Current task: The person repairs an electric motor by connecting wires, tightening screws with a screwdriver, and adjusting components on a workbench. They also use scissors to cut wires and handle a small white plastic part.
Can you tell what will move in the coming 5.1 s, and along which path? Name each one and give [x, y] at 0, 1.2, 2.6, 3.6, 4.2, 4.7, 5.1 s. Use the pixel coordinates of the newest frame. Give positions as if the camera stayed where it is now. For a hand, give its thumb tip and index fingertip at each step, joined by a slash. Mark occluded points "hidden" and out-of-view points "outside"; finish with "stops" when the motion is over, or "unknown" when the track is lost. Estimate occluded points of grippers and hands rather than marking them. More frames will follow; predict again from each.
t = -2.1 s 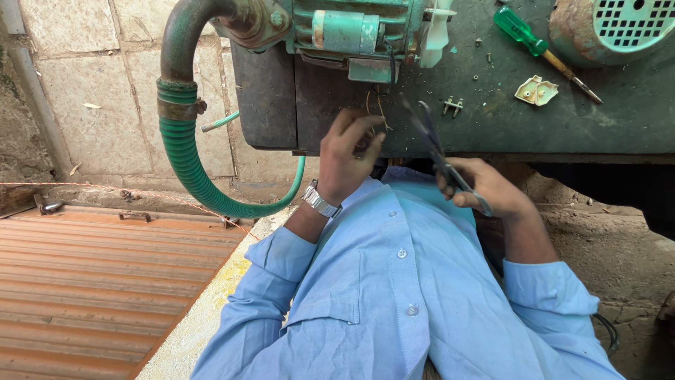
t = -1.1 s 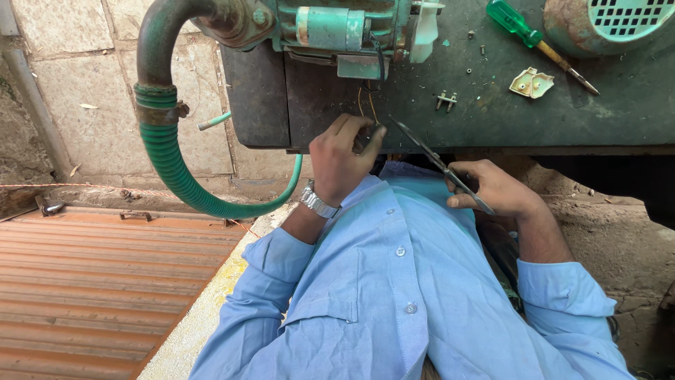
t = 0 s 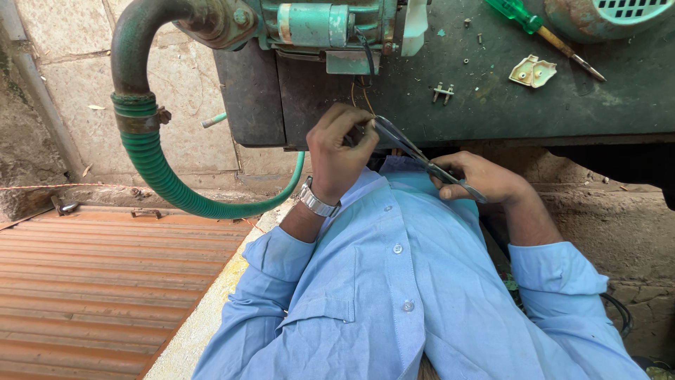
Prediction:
large metal scissors: [424, 161] [400, 149] [670, 48] outside stops
thin yellow motor lead wires: [362, 98] [364, 96] [358, 90] [354, 84] [352, 81] hidden hidden
left hand: [370, 126]/[369, 119] [373, 125]/[367, 122] [382, 112]/[383, 105] [375, 114]/[375, 102] [373, 111]/[374, 99] [374, 109]/[373, 100] [376, 105]/[376, 95]
right hand: [441, 202]/[448, 190] [400, 196]/[424, 180] [638, 101]/[659, 100] [386, 112]/[388, 108] [394, 117]/[396, 107] [389, 103]/[395, 102] [409, 114]/[407, 94]

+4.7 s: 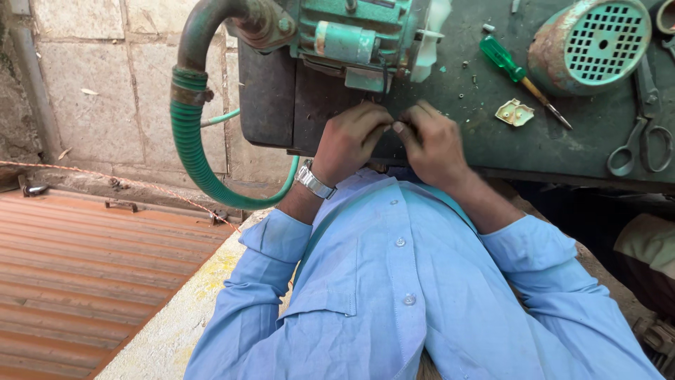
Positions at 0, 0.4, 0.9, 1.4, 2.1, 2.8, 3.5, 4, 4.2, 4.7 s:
left hand: [386, 128]/[387, 120] [389, 125]/[390, 117] [387, 127]/[390, 118] [389, 124]/[391, 115] [380, 135]/[385, 125] [384, 143]/[385, 133] [381, 144]/[383, 135] [379, 147]/[380, 137] [379, 144]/[380, 134] [359, 140]/[366, 134]
right hand: [397, 125]/[402, 126] [416, 137]/[417, 120] [398, 128]/[402, 123] [405, 124]/[405, 116] [395, 150]/[395, 132] [394, 138]/[396, 132] [389, 145]/[393, 139] [392, 152]/[391, 141] [398, 147]/[392, 141] [429, 129]/[426, 132]

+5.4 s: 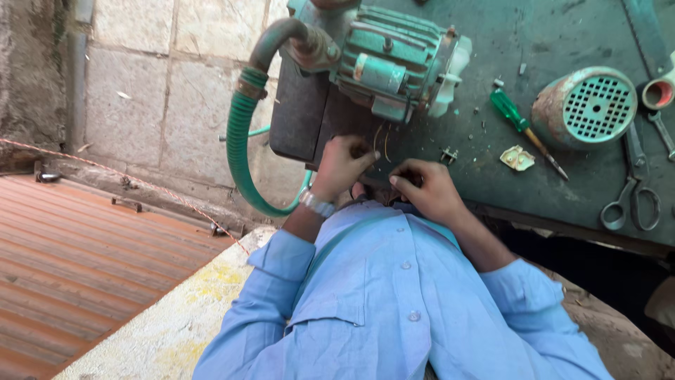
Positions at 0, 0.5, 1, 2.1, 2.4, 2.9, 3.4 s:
left hand: [379, 154]/[371, 150] [383, 145]/[384, 154] [401, 162]/[407, 147] [395, 163]/[398, 157] [399, 164]/[404, 157] [390, 165]/[394, 159] [385, 164]/[389, 160]
right hand: [393, 180]/[393, 178] [388, 161]/[391, 152] [406, 155]/[414, 153] [417, 170]/[410, 158] [404, 166]/[403, 163] [413, 174]/[406, 160] [410, 175]/[403, 163]

